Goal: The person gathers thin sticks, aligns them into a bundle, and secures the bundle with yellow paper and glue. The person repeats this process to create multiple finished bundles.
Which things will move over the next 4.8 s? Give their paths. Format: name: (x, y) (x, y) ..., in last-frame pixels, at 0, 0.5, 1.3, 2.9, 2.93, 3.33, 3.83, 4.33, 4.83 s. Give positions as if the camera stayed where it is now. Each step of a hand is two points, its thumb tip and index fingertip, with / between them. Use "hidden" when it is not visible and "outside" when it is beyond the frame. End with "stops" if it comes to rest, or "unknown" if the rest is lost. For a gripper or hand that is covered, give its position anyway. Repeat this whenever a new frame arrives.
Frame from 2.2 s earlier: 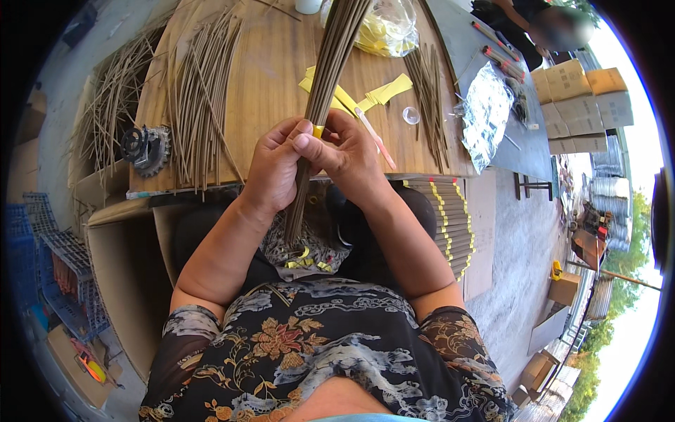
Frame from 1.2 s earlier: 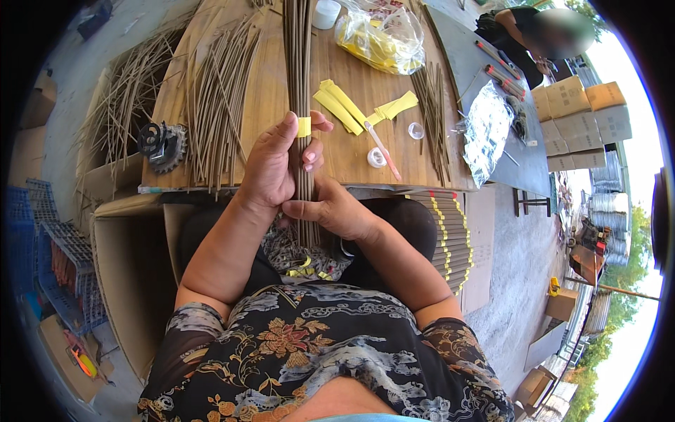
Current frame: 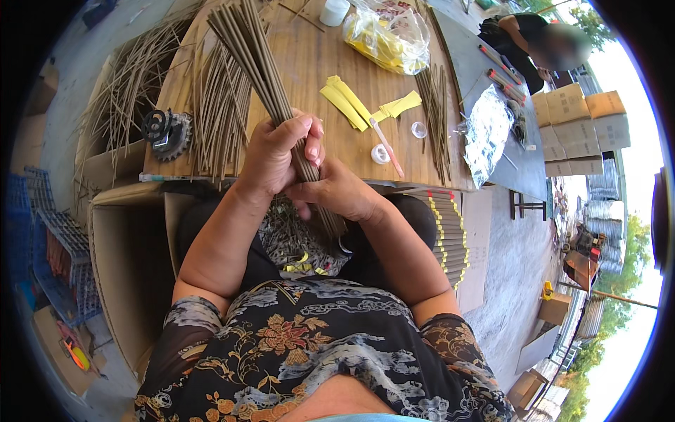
bundle of thin brown sticks: (287, 127) (285, 127) (289, 136) (285, 171) (287, 172) (285, 178) (286, 178) (297, 237) (305, 241)
left hand: (304, 118)/(312, 129) (304, 116)/(310, 125) (302, 113)/(307, 120) (253, 80)/(259, 99) (247, 78)/(253, 99) (246, 78)/(256, 88) (240, 76)/(248, 87) (243, 122)/(272, 131) (288, 178)/(276, 120)
right hand: (294, 190)/(296, 186) (291, 187)/(292, 176) (293, 183)/(292, 182) (273, 188)/(288, 193) (275, 188)/(290, 196) (272, 200)/(283, 211) (278, 195)/(294, 196) (271, 246)/(283, 230) (285, 232)/(307, 223)

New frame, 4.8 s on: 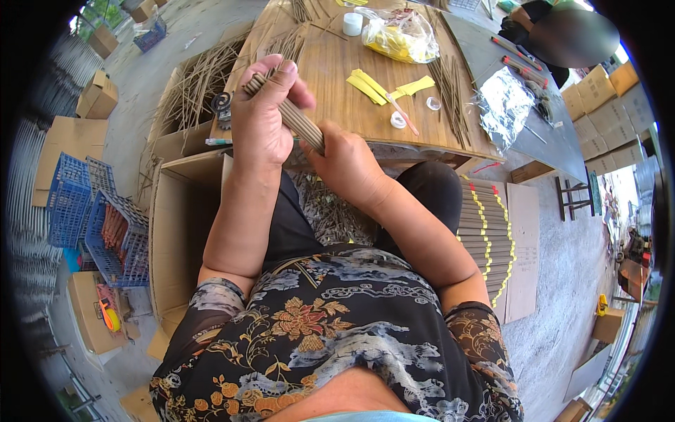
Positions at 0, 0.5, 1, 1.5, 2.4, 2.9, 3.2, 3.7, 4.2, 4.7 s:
bundle of thin brown sticks: (313, 138) (313, 145) (321, 143) (323, 138) (320, 138) (328, 141) (324, 132) (325, 130) stops
left hand: (286, 66)/(288, 57) (282, 53)/(292, 60) (294, 53)/(306, 56) (216, 44)/(269, 25) (294, 53)/(301, 59) (283, 42)/(294, 47) (296, 47)/(326, 47) (326, 76)/(320, 63) (332, 72)/(324, 67) (358, 91)/(355, 86)
right hand: (305, 145)/(321, 142) (297, 161)/(312, 159) (304, 153)/(319, 142) (306, 149)/(314, 148) (302, 151)/(320, 145) (335, 129)/(332, 116) (304, 144)/(313, 141) (313, 144)/(318, 134) (318, 144)/(321, 122) (318, 150)/(320, 127)

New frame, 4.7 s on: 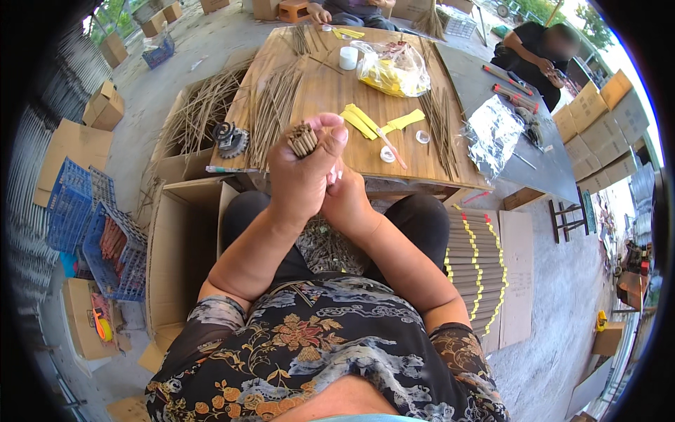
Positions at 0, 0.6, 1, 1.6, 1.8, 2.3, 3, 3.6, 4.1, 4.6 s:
bundle of thin brown sticks: (316, 164) (333, 70) (327, 69) (319, 129) (323, 137) (326, 121) (286, 131) (303, 173) (301, 183) (302, 182)
left hand: (342, 131)/(340, 127) (358, 49)/(353, 45) (352, 47)/(347, 47) (315, 31)/(334, 39) (328, 41)/(345, 48) (342, 95)/(320, 73) (321, 73)/(313, 62) (284, 53)/(304, 59) (221, 50)/(288, 42) (295, 96)/(317, 108)
right hand: (307, 184)/(310, 163) (312, 92)/(317, 68) (306, 92)/(312, 69) (293, 139)/(296, 140) (300, 156)/(297, 153) (312, 134)/(316, 129) (277, 191)/(293, 100) (290, 183)/(290, 178) (285, 192)/(281, 187) (285, 207)/(282, 193)

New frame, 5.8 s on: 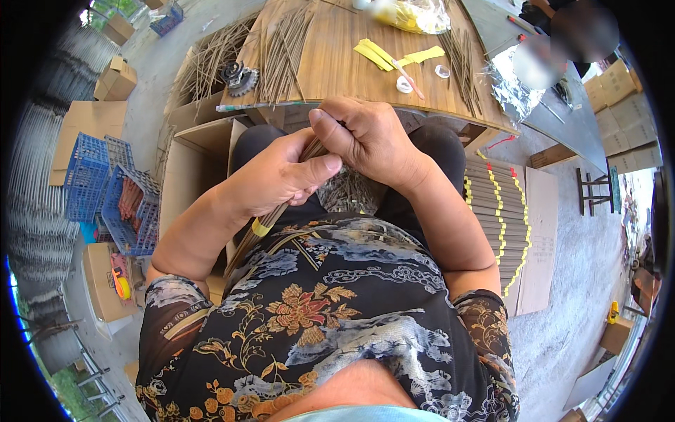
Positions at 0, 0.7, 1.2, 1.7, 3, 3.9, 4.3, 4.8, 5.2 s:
bundle of thin brown sticks: (285, 188) (291, 147) (280, 114) (313, 64) (322, 69) (292, 112) (287, 160) (282, 161) (278, 151)
left hand: (341, 159)/(341, 159) (311, 106)/(317, 130) (295, 66)/(311, 85) outside (316, 32)/(313, 25) (349, 86)/(349, 77) (342, 114)/(351, 119) (317, 104)/(331, 132) (309, 100)/(318, 127)
right hand: (316, 125)/(329, 125) (401, 88)/(423, 80) (416, 78)/(437, 71) (298, 92)/(297, 89) (304, 77)/(306, 70) (314, 57)/(339, 34) (336, 86)/(348, 89) (322, 103)/(324, 106) (334, 72)/(330, 79)

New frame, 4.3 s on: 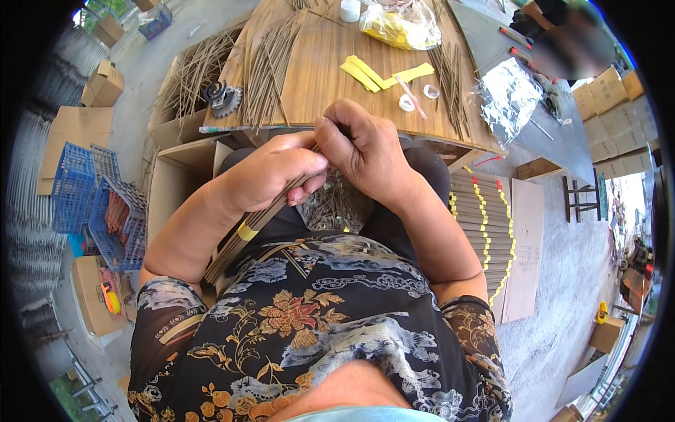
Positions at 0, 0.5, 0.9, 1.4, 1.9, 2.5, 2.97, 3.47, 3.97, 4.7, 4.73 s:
bundle of thin brown sticks: (271, 209) (267, 206) (262, 191) (255, 171) (249, 174) (248, 188) (260, 194) (269, 185) (271, 182) (283, 179) (284, 179)
yellow paper strip: hidden hidden hidden hidden (360, 68) (289, 139) (290, 148) (289, 146) (293, 141) (303, 144) (307, 143)
left hand: (326, 160)/(336, 162) (301, 145)/(315, 172) (293, 135)/(302, 162) (277, 126)/(286, 146) (271, 124)/(280, 146) (272, 129)/(287, 146) (283, 140)/(305, 151) (276, 137)/(303, 154) (283, 139)/(306, 156) (293, 143)/(309, 134) (295, 144)/(310, 133)
right hand: (320, 129)/(333, 130) (306, 145)/(308, 145) (319, 100)/(315, 106) (364, 83)/(371, 85) (362, 75)/(368, 75) (295, 140)/(296, 148) (295, 145)/(302, 155) (295, 145)/(307, 153) (296, 146)/(306, 155) (310, 153)/(325, 148) (311, 153)/(323, 150)

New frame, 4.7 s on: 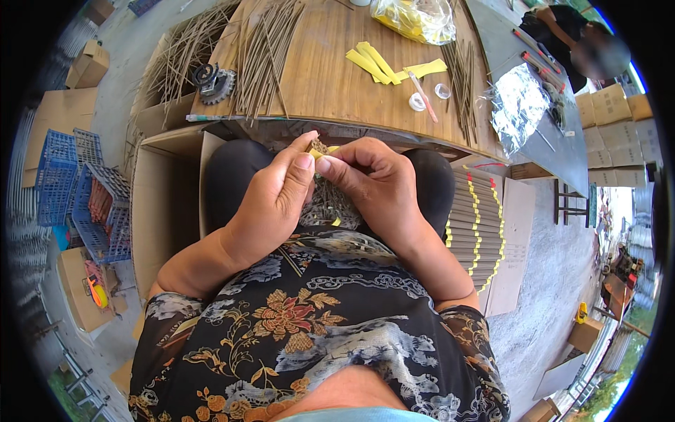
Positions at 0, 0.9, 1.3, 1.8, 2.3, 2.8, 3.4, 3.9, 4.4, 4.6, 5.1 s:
bundle of thin brown sticks: (290, 195) (307, 219) (310, 229) (307, 238) (309, 241) (317, 242) (302, 214) (298, 222) (304, 229) (306, 230) (327, 227)
yellow paper strip: (317, 154) (330, 178) (337, 187) (346, 214) (349, 225) (354, 235) (325, 173) (327, 186) (331, 202) (334, 196) (347, 206)
left hand: (306, 158)/(319, 139) (336, 187)/(334, 142) (349, 203)/(343, 153) (345, 215)/(353, 162) (342, 203)/(370, 177) (349, 208)/(368, 200) (320, 176)/(328, 167) (308, 166)/(330, 172) (318, 174)/(350, 187) (324, 169)/(354, 178) (350, 215)/(363, 208)
right hand: (323, 168)/(336, 162) (347, 204)/(340, 185) (353, 211)/(352, 198) (358, 215)/(352, 207) (359, 222)/(352, 213) (368, 226)/(355, 219) (334, 189)/(348, 191) (335, 199)/(349, 195) (340, 210)/(343, 179) (340, 220)/(343, 175) (346, 244)/(364, 193)

